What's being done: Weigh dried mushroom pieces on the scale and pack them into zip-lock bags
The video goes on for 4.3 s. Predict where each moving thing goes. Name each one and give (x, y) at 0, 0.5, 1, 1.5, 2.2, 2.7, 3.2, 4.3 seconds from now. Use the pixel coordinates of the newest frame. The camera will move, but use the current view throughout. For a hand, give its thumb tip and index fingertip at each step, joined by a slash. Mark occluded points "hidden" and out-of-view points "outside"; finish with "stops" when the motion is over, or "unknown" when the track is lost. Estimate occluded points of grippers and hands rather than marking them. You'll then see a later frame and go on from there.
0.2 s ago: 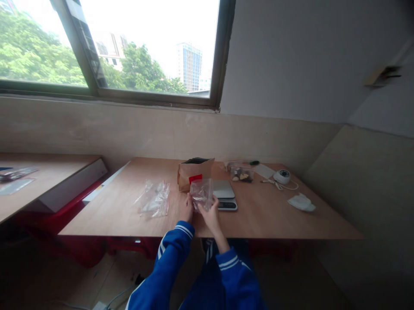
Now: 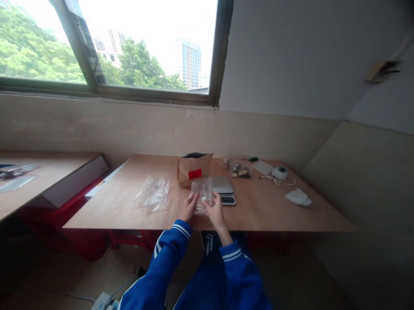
clear zip-lock bag: (202, 195) (158, 191) stops
clear zip-lock bag: (241, 171) (241, 171) (241, 169) (225, 198) (202, 204) (201, 207) (199, 208) (204, 186)
left hand: (199, 194)/(201, 197) (154, 189)/(153, 192) (157, 194)/(147, 186) (207, 196)/(208, 189) (209, 205)/(208, 208) (210, 210)/(206, 220) (208, 210)/(205, 220) (196, 184)/(200, 184)
right hand: (203, 200)/(211, 192) (235, 177)/(233, 172) (237, 173)/(237, 174) (233, 198)/(233, 194) (212, 208)/(208, 204) (211, 214)/(205, 214) (211, 215)/(206, 215) (215, 181)/(216, 179)

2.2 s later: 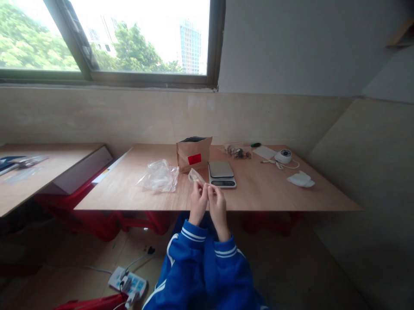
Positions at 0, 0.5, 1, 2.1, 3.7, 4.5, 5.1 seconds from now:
clear zip-lock bag: (200, 183) (199, 187) (197, 187) (203, 168) (197, 171) stops
dried mushroom piece: hidden hidden hidden hidden (187, 135) (195, 134) hidden
left hand: (207, 185)/(206, 189) (208, 190)/(204, 199) (206, 190)/(203, 199) (194, 167)/(199, 167) (188, 169)/(193, 169) (188, 169)/(194, 168) unknown
right hand: (210, 188)/(207, 185) (209, 193)/(203, 194) (209, 194)/(205, 194) (214, 163)/(215, 161) (193, 136)/(185, 132) (197, 133)/(196, 130) (198, 141)/(193, 138)

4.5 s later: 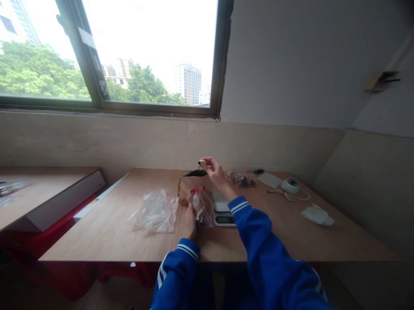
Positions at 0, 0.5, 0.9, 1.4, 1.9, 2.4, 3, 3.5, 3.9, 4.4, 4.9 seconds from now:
long dried mushroom slice: hidden hidden hidden hidden (212, 203) (198, 167) (196, 169) (197, 170) (202, 171) (201, 172) (195, 171)
right hand: (203, 163)/(202, 160) (204, 172)/(198, 169) (207, 205)/(203, 208) (197, 212)/(197, 210) (214, 204)/(213, 201) (203, 168)/(201, 167) (200, 171)/(197, 172) (201, 171)/(198, 171) (207, 173)/(204, 167) (206, 170)/(204, 166) (203, 171)/(199, 171)

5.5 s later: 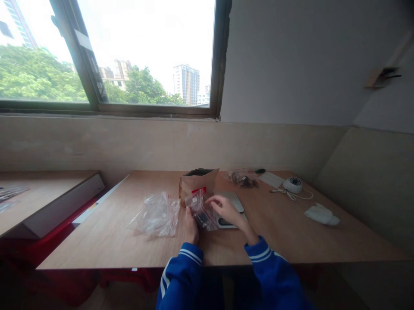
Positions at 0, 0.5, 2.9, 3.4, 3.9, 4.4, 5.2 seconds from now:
clear zip-lock bag: (202, 210) (200, 210) (204, 212) (201, 213) (205, 214) (225, 201) (158, 204)
dried mushroom piece: hidden hidden (206, 213) (199, 170) hidden hidden hidden
left hand: (189, 204)/(198, 204) (189, 204)/(197, 204) (195, 208)/(199, 207) (190, 207)/(195, 205) (193, 208)/(198, 205) (198, 215)/(199, 214) (149, 208)/(140, 202)
right hand: (212, 200)/(207, 202) (202, 221)/(196, 209) (207, 216)/(207, 220) (206, 169)/(203, 169) (209, 212)/(211, 202) (229, 190)/(228, 189) (240, 188)/(241, 182)

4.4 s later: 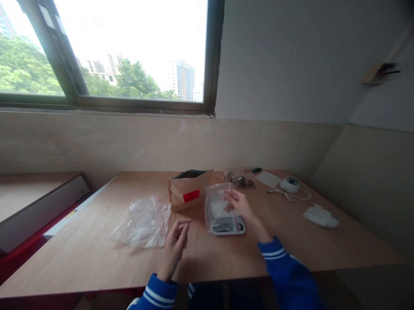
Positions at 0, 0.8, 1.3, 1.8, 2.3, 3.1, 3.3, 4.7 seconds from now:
clear zip-lock bag: (220, 208) (144, 212) (148, 221) (146, 220) (143, 225) stops
clear zip-lock bag: (245, 182) (245, 182) (245, 182) (243, 178) (275, 258) (238, 281) (223, 258) (219, 286)
left hand: (189, 225)/(191, 222) (132, 218)/(123, 210) (158, 223)/(157, 209) (164, 225)/(162, 214) (172, 219)/(175, 214) (230, 254)/(225, 265) (222, 244)/(217, 256) (213, 264)/(214, 280)
right hand: (225, 195)/(223, 193) (236, 190)/(236, 184) (241, 190)/(239, 186) (238, 190)/(236, 190) (302, 238)/(300, 239) (246, 248)/(246, 243) (222, 258)/(220, 251) (242, 252)/(237, 247)

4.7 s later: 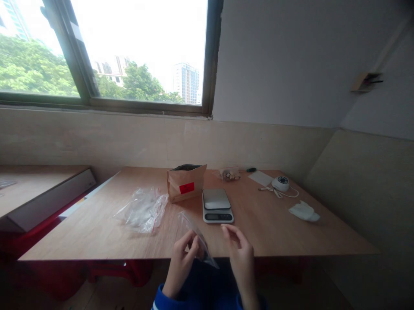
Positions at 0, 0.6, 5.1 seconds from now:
clear zip-lock bag: (198, 243) (203, 241) (186, 201)
left hand: (199, 238)/(200, 251) (195, 240)/(194, 254) (177, 200)/(185, 199)
right hand: (224, 230)/(221, 228) (219, 227)/(219, 234) (199, 170)/(193, 168)

